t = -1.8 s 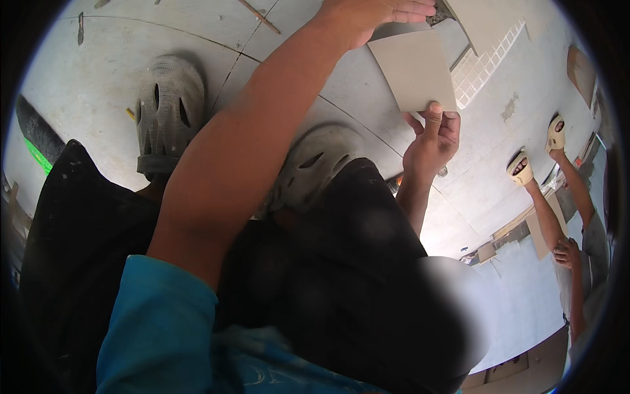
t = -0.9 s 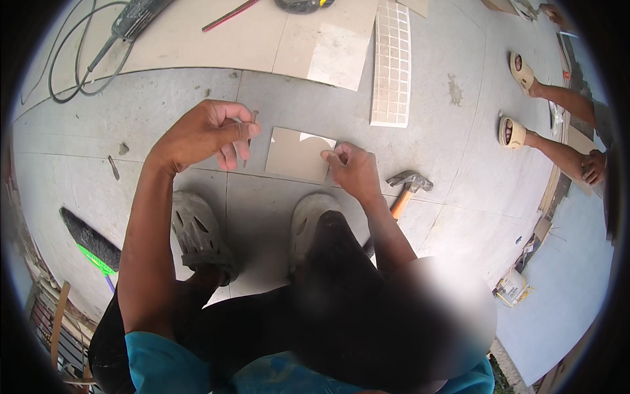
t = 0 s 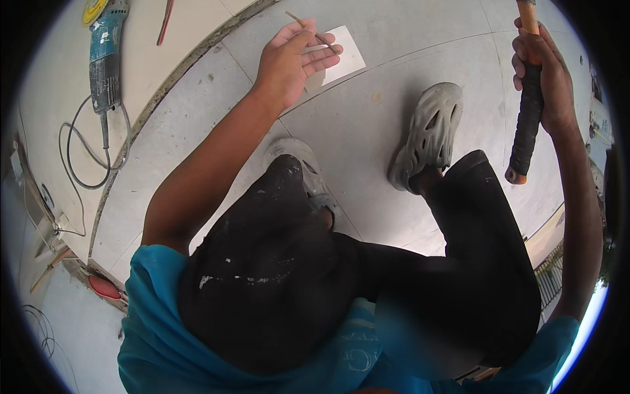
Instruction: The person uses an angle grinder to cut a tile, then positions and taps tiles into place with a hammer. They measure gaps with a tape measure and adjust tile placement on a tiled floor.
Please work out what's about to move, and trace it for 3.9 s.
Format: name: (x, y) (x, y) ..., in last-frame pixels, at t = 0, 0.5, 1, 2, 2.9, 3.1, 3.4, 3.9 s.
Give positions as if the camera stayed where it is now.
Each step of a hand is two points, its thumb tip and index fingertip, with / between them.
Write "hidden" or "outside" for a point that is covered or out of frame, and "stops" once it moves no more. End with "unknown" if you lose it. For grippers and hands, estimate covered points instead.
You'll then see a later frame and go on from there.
claw hammer with orange and black handle: (532, 59) (382, 92) (379, 85) (364, 79) (373, 70) (372, 73) (360, 83) (369, 83)
thin metal chisel rod: (312, 33) (305, 12) (285, 2) hidden hidden (288, 17) (282, 12) hidden
left hand: (318, 31)/(318, 30) outside outside outside outside (277, 11)/(279, 5) (267, 4)/outside (266, 1)/outside
right hand: (520, 30)/(510, 27) (384, 62)/(362, 70) (367, 66)/(342, 71) (353, 61)/(331, 65) (359, 43)/(340, 57) (361, 46)/(342, 60) (348, 60)/(329, 69) (359, 59)/(337, 65)

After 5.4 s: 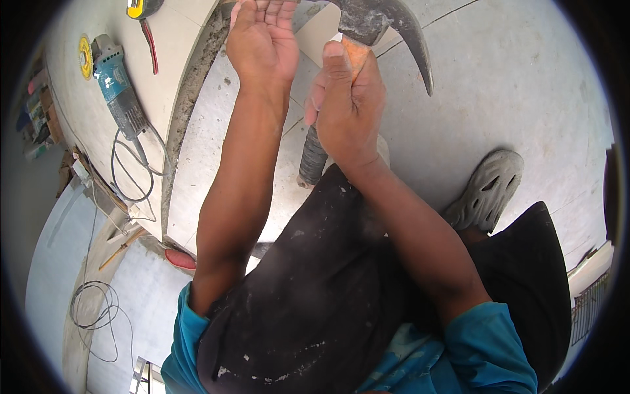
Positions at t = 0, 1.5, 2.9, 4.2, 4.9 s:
claw hammer with orange and black handle: (342, 77) (300, 94) (301, 70) (565, 85) (550, 59)
thin metal chisel rod: (258, 1) outside hidden hidden (230, 113)
left hand: (241, 1)/outside (251, 4)/outside outside (289, 85)/(261, 57) (337, 61)/(304, 7)
right hand: (334, 48)/(324, 60) (349, 34)/(330, 49) (324, 0)/(324, 20) (549, 64)/(558, 65) (531, 42)/(545, 45)

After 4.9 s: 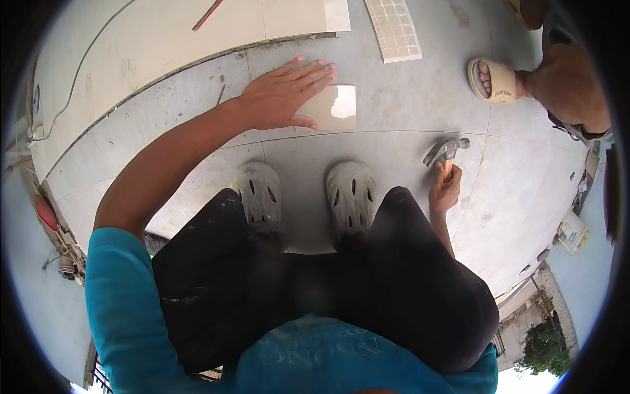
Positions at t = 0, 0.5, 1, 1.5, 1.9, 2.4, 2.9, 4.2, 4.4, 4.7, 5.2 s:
small beige tile: (330, 108) (330, 108) (330, 108) (315, 116) (318, 119) (328, 123) (324, 76) (306, 39) stops
claw hammer with orange and black handle: (446, 179) (444, 177) (443, 176) (439, 174) (443, 166) stops
left hand: (312, 121)/(321, 73) (322, 93)/(322, 54) (298, 133)/(295, 89) (300, 147)/(286, 108) (304, 100)/(300, 65) (291, 103)/(277, 100) (295, 83)/(289, 80) (281, 49)/(277, 47) stops
right hand: (439, 164)/(449, 169) (436, 161)/(447, 165) (435, 162)/(447, 165) (427, 152)/(442, 143) (353, 132)/(334, 85) (353, 141)/(353, 99) (348, 83)/(358, 65) (342, 43)/(346, 39) stops

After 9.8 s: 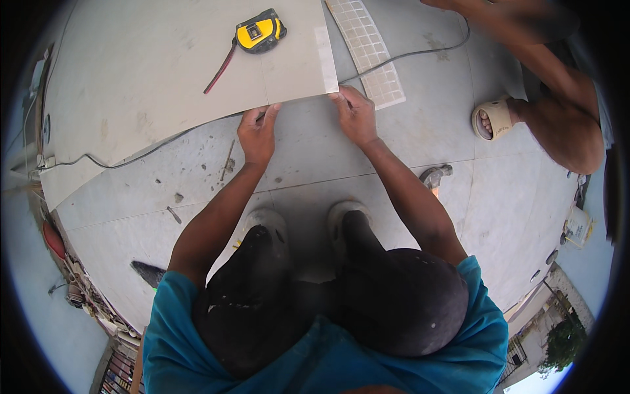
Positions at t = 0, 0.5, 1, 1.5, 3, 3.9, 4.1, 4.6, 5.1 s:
small beige tile: (304, 98) (304, 98) (305, 98) (304, 99) (305, 99) (305, 100) (303, 121) (296, 162) (290, 169)
left hand: (274, 105)/(271, 107) (275, 104)/(273, 109) (276, 104)/(273, 106) (277, 105)/(273, 105) (272, 108)/(270, 107) (265, 107)/(264, 109) (276, 134)/(269, 128) (276, 165)/(272, 156) (268, 169)/(269, 162)
right hand: (333, 94)/(330, 90) (333, 94)/(332, 89) (332, 95)/(333, 90) (331, 101)/(337, 86) (330, 99)/(336, 92) (327, 100)/(328, 95) (329, 121)/(329, 117) (368, 130)/(375, 123) (348, 152)/(355, 140)

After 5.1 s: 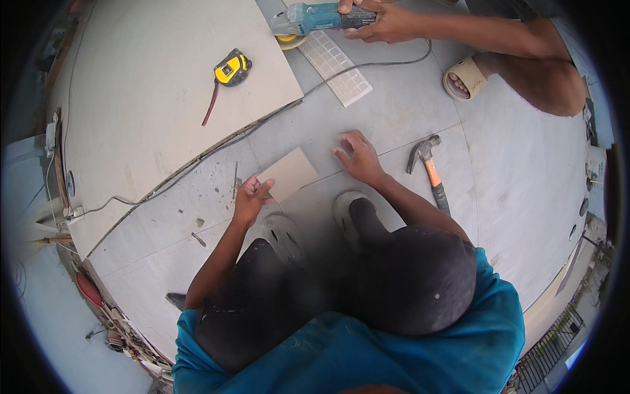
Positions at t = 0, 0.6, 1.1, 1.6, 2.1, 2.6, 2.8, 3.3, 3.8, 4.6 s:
small beige tile: (288, 174) (281, 158) (301, 144) (294, 144) stops
left hand: (271, 180)/(272, 176) (265, 163)/(262, 159) (278, 148)/(276, 142) (237, 196)/(242, 205) (229, 324)/(210, 314) (268, 366)/(265, 365) (288, 369)/(285, 364) outside/(304, 386) outside outside
right hand: (337, 150)/(341, 138) (307, 162)/(304, 145) (326, 149)/(326, 133) (341, 197)/(345, 192) (345, 224)/(346, 215) (342, 232)/(350, 227) (326, 315)/(329, 310) (420, 384)/(422, 370) outside outside

